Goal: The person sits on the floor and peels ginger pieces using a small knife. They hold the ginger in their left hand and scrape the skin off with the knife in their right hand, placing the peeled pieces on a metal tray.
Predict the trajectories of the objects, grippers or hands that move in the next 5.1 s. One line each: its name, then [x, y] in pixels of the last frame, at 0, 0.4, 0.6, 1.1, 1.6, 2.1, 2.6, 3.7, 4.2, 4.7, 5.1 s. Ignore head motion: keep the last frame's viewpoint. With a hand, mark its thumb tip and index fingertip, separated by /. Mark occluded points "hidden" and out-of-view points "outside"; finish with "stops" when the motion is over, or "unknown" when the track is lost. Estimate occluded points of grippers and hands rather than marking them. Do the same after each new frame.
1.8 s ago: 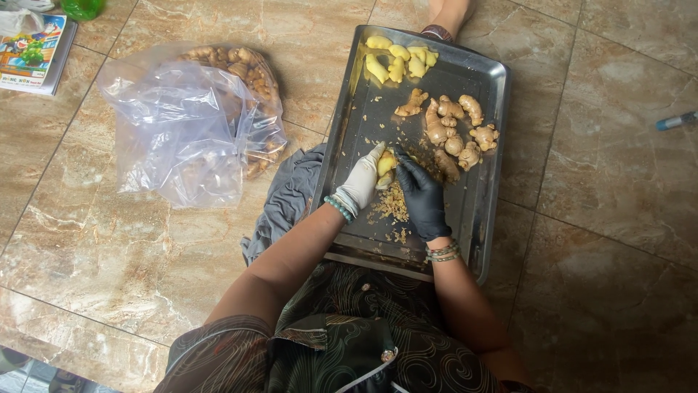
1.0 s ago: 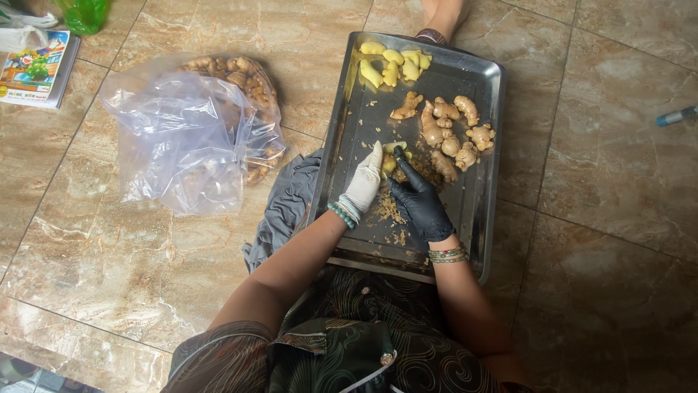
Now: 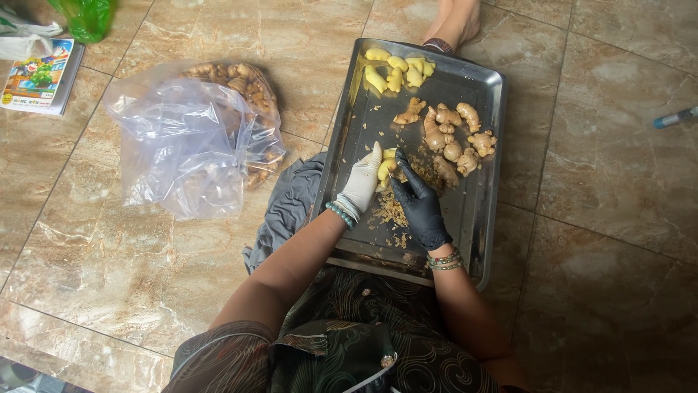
small knife: [398, 169] [396, 167] [397, 166] [403, 171] [404, 175] [405, 171] [409, 165] [395, 169] [397, 154] [397, 164] [397, 163]
left hand: [375, 141]/[389, 159] [384, 144]/[392, 159] [386, 145]/[393, 161] [394, 148]/[399, 167] [392, 153]/[398, 171] [395, 148]/[396, 168] [384, 139]/[397, 162] [380, 141]/[400, 157] [379, 143]/[400, 159] [373, 137]/[397, 148] [381, 143]/[396, 158]
right hand: [391, 180]/[401, 159] [392, 175]/[398, 157] [391, 177]/[396, 163] [393, 180]/[402, 164] [396, 185]/[403, 167] [402, 176]/[404, 167] [403, 171]/[410, 154] [388, 177]/[395, 157] [394, 170]/[396, 157] [390, 172]/[401, 152] [393, 165]/[399, 148]

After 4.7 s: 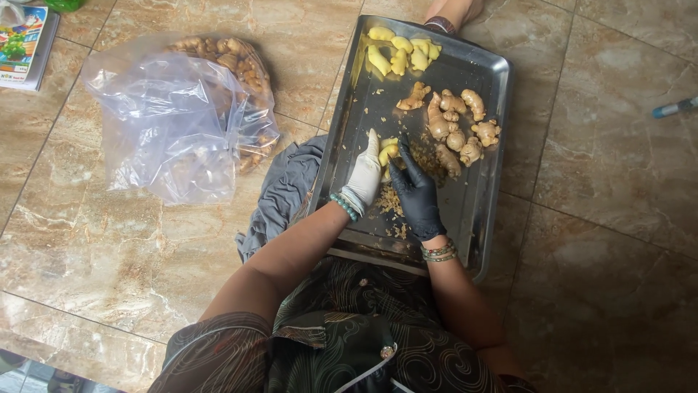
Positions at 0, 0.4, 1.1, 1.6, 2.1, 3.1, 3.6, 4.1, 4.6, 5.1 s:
left hand: [374, 130]/[398, 142] [382, 136]/[396, 152] [397, 154]/[385, 129] [378, 141]/[398, 145] [374, 132]/[403, 149] [389, 141]/[399, 163] [388, 142]/[399, 178] [376, 144]/[397, 155] [380, 145]/[394, 159] [386, 145]/[396, 149]
right hand: [391, 168]/[402, 147] [395, 160]/[401, 143] [391, 173]/[408, 140] [390, 173]/[401, 148] [403, 164]/[407, 146] [395, 168]/[400, 150] [398, 169]/[400, 152] [406, 168]/[405, 152] [391, 177]/[394, 155] [395, 173]/[400, 148]

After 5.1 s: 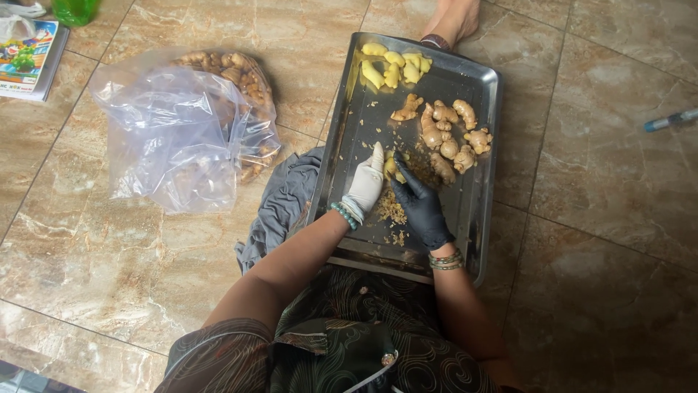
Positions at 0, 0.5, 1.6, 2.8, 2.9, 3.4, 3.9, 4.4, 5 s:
small knife: [398, 172] [410, 162] [394, 164] [400, 171] [400, 173] [403, 173] [401, 164] [401, 166] [399, 172]
left hand: [383, 153]/[394, 157] [383, 150]/[400, 167] [384, 150]/[393, 157] [383, 150]/[394, 170] [387, 153]/[394, 172] [383, 147]/[394, 166] [394, 157]/[398, 171] [392, 156]/[399, 174] [389, 151]/[398, 166]
right hand: [392, 180]/[397, 156] [414, 172]/[411, 155] [391, 174]/[393, 160] [398, 174]/[403, 156] [396, 177]/[399, 163] [400, 180]/[402, 164] [403, 174]/[402, 163] [406, 173]/[403, 167] [398, 179]/[400, 161]

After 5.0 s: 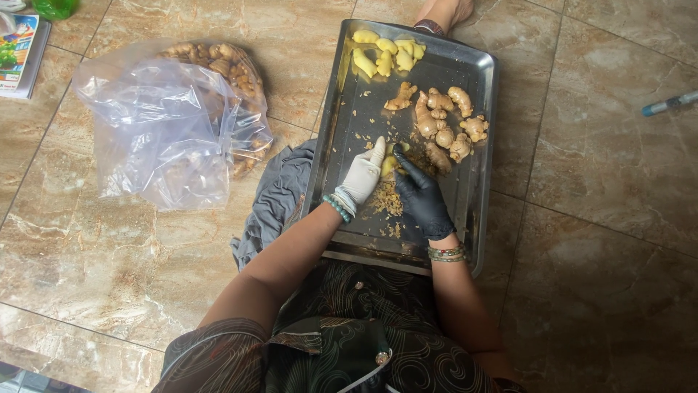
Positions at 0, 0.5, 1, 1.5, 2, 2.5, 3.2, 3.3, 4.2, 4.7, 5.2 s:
partly peeled ginger piece: [389, 165] [382, 148] [382, 152] [381, 152] [384, 152] [384, 156] [390, 160] [392, 162] [387, 152] [388, 161] [390, 162]
small knife: [397, 163] [386, 159] [384, 155] [384, 160] [387, 161] [389, 158] [392, 157] [395, 158] [415, 154] [398, 160] [401, 156]
left hand: [387, 142]/[396, 156] [372, 133]/[381, 135] [373, 139]/[380, 140] [373, 137]/[381, 139] [373, 141]/[381, 142] [378, 141]/[384, 143] [387, 148]/[389, 138] [385, 146]/[388, 142] [381, 140]/[392, 136] [386, 146]/[394, 147] [387, 148]/[393, 149]
right hand: [396, 170]/[397, 151] [382, 173]/[388, 149] [383, 168]/[382, 155] [382, 171]/[383, 152] [383, 171]/[387, 151] [391, 167]/[389, 156] [391, 170]/[390, 162] [396, 168]/[394, 159] [411, 165]/[416, 145] [394, 170]/[401, 151] [398, 166]/[399, 157]

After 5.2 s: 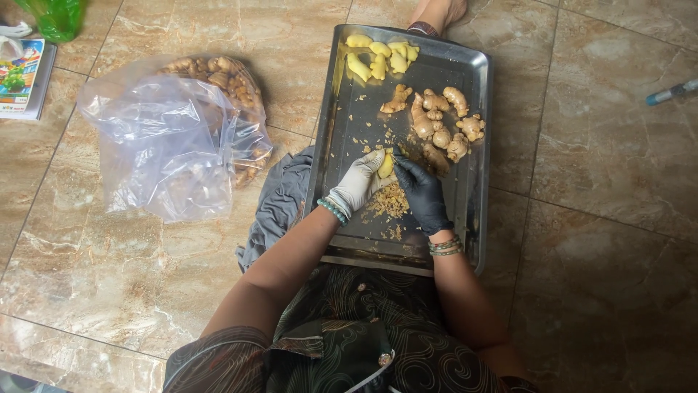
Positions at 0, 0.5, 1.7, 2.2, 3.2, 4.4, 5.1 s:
small knife: [395, 157] [394, 158] [405, 156] [412, 147] [393, 159] [403, 159] [403, 153]
right hand: [392, 168]/[393, 158] [394, 165]/[395, 158] [408, 163]/[406, 160] [416, 161]/[411, 147] [386, 172]/[392, 153] [400, 169]/[402, 152] [406, 167]/[403, 156]

